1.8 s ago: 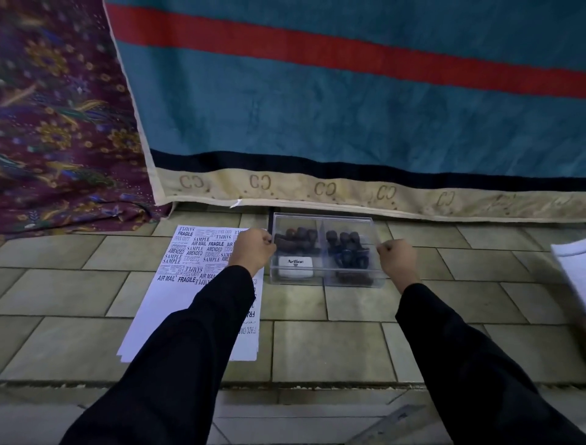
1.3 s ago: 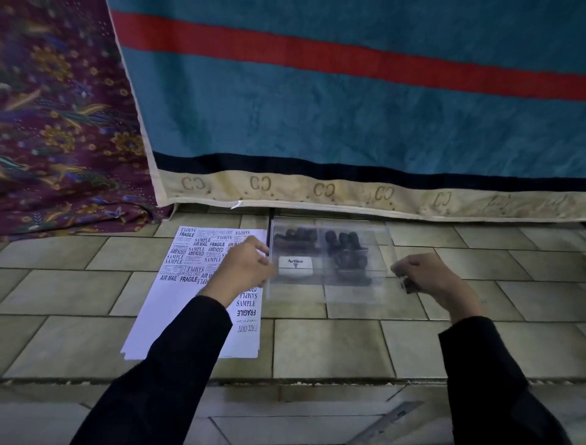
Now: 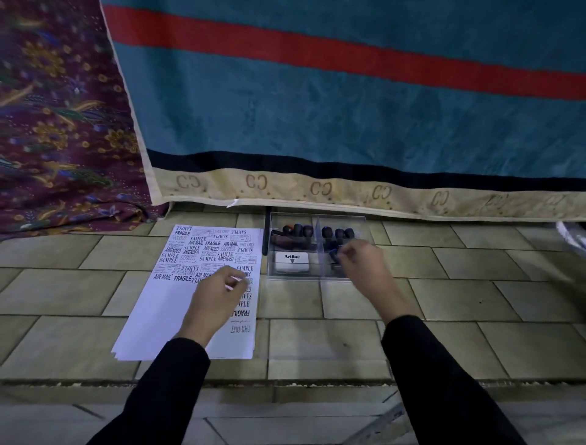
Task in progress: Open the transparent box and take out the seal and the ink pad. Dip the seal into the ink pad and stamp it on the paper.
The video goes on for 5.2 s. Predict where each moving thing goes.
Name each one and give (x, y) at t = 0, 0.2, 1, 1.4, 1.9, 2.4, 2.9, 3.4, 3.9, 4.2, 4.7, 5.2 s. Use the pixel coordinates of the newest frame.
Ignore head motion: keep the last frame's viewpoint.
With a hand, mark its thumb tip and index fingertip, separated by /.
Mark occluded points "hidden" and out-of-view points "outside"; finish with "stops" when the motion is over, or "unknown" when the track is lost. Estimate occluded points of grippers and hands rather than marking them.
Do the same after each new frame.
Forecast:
Artline ink pad: (292, 261) (292, 261) (288, 244) (287, 309) (283, 310) (279, 301) (268, 304) stops
black stamp with light blue top: (342, 257) (342, 257) (342, 257) (342, 257) (342, 257) (342, 257) (342, 257) (339, 255) (310, 257) (287, 294) (284, 304) (284, 306)
left hand: (247, 280)/(248, 280) (230, 287)/(231, 278) (235, 289)/(237, 283) (270, 308)/(266, 279) (277, 328)/(272, 297) (277, 328)/(263, 277) (276, 328)/(263, 276) (277, 327)/(263, 278) (277, 326)/(266, 283) (277, 326)/(266, 284) (278, 327)/(268, 286) (250, 291)/(265, 283)
right hand: (342, 257)/(339, 261) (304, 245)/(299, 247) (298, 239)/(296, 233) (294, 299)/(290, 294) (286, 326)/(282, 297) (296, 273)/(296, 270) (315, 262)/(310, 261) (339, 248)/(339, 246) (306, 254)/(306, 244) (283, 293)/(282, 280) (281, 302)/(278, 288) (281, 308)/(282, 298)

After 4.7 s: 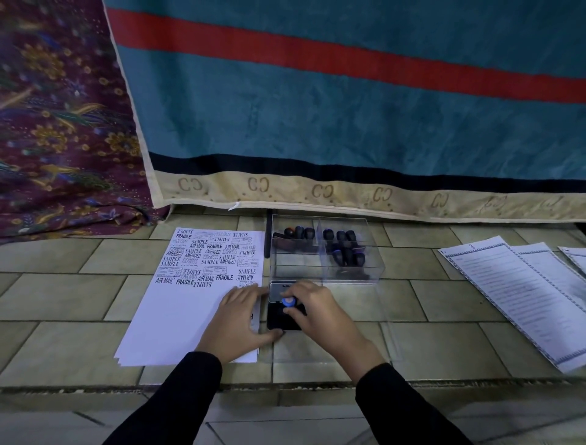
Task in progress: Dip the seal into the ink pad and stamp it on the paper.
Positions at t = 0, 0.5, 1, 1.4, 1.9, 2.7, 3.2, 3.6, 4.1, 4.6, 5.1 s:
black stamp with light blue top: (288, 306) (288, 308) (250, 322) (239, 330) (235, 336) (252, 297) (297, 247) (290, 264) stops
left hand: (282, 330)/(271, 289) (254, 294)/(269, 286) (188, 295)/(194, 282) (190, 300)/(193, 285) (188, 300)/(193, 285) (190, 300)/(193, 285) (195, 299)/(198, 284) (195, 300)/(198, 285) (194, 300)/(197, 286) stops
right hand: (285, 304)/(282, 291) (285, 310)/(286, 301) (249, 318)/(247, 304) (240, 326)/(234, 314) (237, 329)/(233, 322) (253, 299)/(252, 283) (299, 239)/(300, 231) (297, 254)/(293, 252) (345, 241)/(333, 242) (342, 254)/(338, 248) (337, 257)/(336, 249)

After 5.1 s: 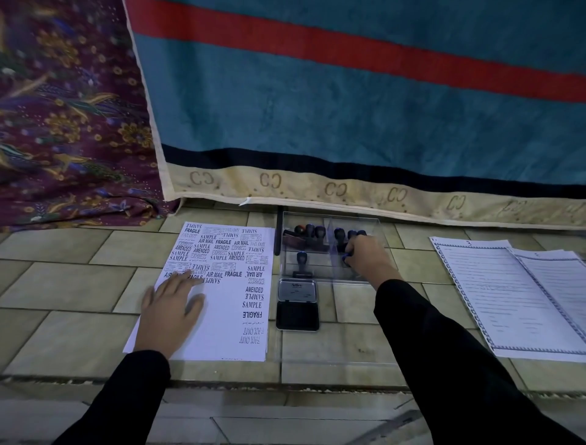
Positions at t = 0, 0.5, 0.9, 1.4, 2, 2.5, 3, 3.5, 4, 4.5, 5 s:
black stamp with blue top and orange dot: (350, 256) (339, 234) (302, 294) (296, 307) (298, 302) (252, 336) (248, 344) (257, 322) (324, 251) (318, 258) (318, 262)
left hand: (199, 297)/(202, 282) (200, 292)/(202, 278) (282, 318)/(273, 280) (292, 329)/(278, 284) (217, 280)/(214, 268) (212, 292)/(208, 276) stops
right hand: (348, 257)/(347, 249) (338, 234)/(340, 223) (297, 295)/(299, 285) (291, 306)/(294, 299) (291, 304)/(289, 290) (249, 330)/(245, 317) (248, 340)/(247, 333) (260, 314)/(259, 300) (323, 246)/(323, 242) (324, 252)/(319, 252) (374, 251)/(371, 252)

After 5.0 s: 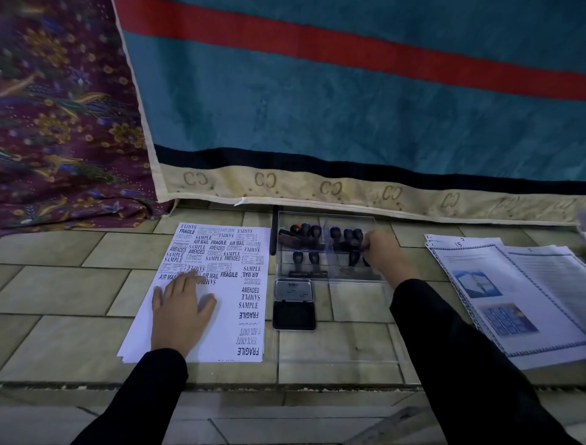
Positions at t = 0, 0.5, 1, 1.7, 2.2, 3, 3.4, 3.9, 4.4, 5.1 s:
black stamp with purple top: (368, 259) (366, 254) (328, 251) (293, 301) (292, 292) (230, 267) (229, 270) (239, 257) (311, 243) (309, 251)
left hand: (207, 296)/(203, 281) (208, 296)/(203, 282) (208, 296)/(203, 282) (208, 296)/(203, 280) (174, 270)/(177, 259) (180, 294)/(176, 278) stops
right hand: (370, 249)/(367, 251) (371, 250)/(369, 249) (324, 251)/(326, 238) (287, 303)/(291, 291) (289, 293)/(289, 280) (228, 266)/(228, 254) (233, 267)/(232, 263) (239, 257)/(239, 248) (311, 240)/(315, 234) (313, 246)/(316, 245)

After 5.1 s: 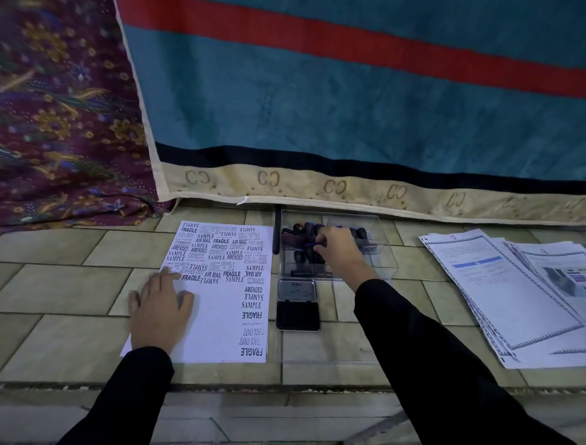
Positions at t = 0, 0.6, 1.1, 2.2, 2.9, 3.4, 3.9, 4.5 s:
black stamp with indigo top: hidden (356, 255) (354, 245) (300, 304) (235, 272) (233, 275) (233, 275) (312, 234)
right hand: (317, 245)/(320, 245) (358, 252)/(362, 251) (353, 241)/(355, 233) (294, 306)/(294, 295) (232, 272)/(232, 262) (232, 274)/(231, 268) (233, 274)/(232, 269) (313, 230)/(315, 224)

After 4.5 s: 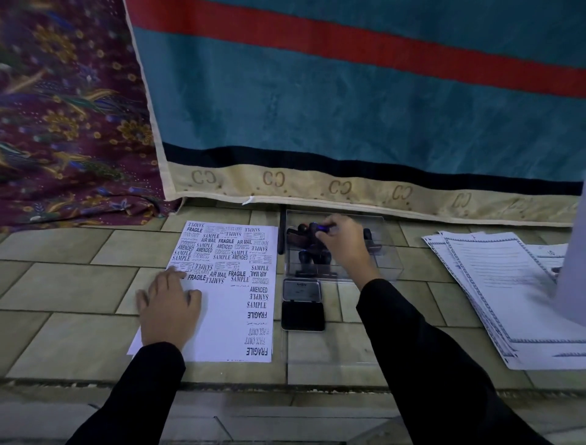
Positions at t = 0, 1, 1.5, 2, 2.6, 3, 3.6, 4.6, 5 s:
black stamp with indigo top: (317, 235) (309, 247) stops
black stamp with violet top: (344, 235) (344, 235) (345, 230) (354, 222) (310, 291) (309, 304) (288, 276) (236, 282) (236, 283)
left hand: (189, 294)/(184, 280) (189, 296)/(184, 281) (189, 293)/(183, 277) (190, 286)/(180, 270) (302, 329)/(287, 284) (302, 328)/(287, 284) (198, 282)/(195, 267) (196, 289)/(192, 272) (196, 291)/(192, 275)
right hand: (318, 231)/(320, 224) (354, 227)/(348, 227) (344, 230)/(346, 228) (353, 222)/(351, 210) (304, 297)/(303, 279) (303, 313)/(301, 293) (284, 278)/(282, 257) (235, 283)/(232, 268) (237, 284)/(234, 271)

